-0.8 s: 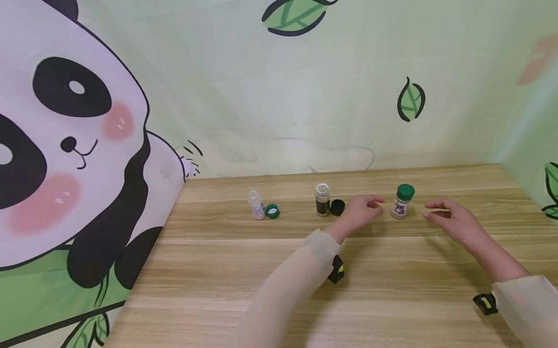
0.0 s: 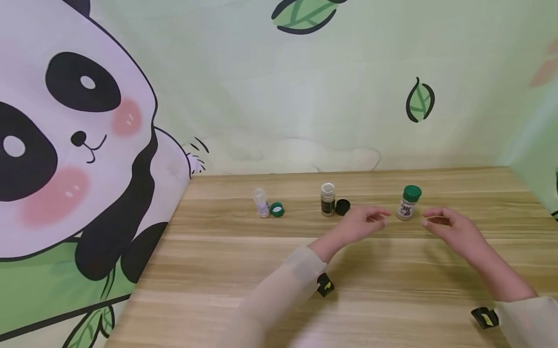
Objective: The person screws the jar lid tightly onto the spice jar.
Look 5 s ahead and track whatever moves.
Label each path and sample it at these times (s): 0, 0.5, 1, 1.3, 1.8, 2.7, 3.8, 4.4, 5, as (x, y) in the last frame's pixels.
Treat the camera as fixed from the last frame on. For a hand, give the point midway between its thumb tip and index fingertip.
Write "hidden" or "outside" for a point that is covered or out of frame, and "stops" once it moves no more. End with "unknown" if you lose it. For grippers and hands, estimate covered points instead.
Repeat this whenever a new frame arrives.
left hand: (376, 216) (374, 222) (357, 222) (343, 220) (327, 214) (310, 197) (321, 194) (324, 195) (325, 198)
right hand: (407, 214) (392, 217) (374, 217) (367, 215) (354, 210) (339, 194) (336, 197) (335, 200) (335, 203)

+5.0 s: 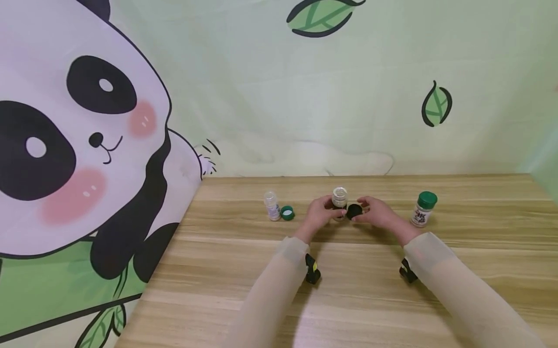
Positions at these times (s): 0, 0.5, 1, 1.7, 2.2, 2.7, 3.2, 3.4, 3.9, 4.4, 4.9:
black jar lid: (354, 211) (354, 211) (354, 211) (354, 211) (356, 210) (360, 206) (361, 200) (361, 200) (356, 197) stops
right hand: (346, 207) (345, 208) (345, 208) (346, 208) (346, 207) (349, 204) (350, 200) (350, 199) (346, 197) stops

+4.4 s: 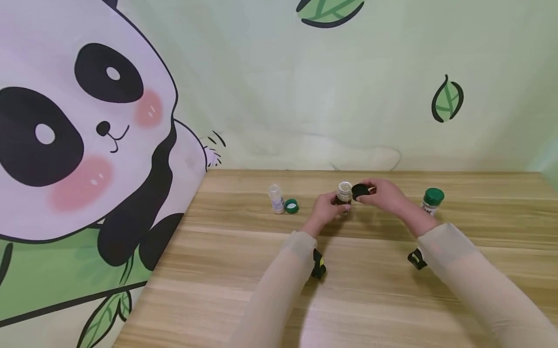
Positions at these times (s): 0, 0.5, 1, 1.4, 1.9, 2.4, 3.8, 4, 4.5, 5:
black jar lid: (360, 191) (361, 191) (361, 191) (362, 187) (361, 183) (355, 182) (347, 183) stops
right hand: (349, 191) (348, 191) (349, 190) (347, 188) (344, 185) (341, 183) (335, 186) stops

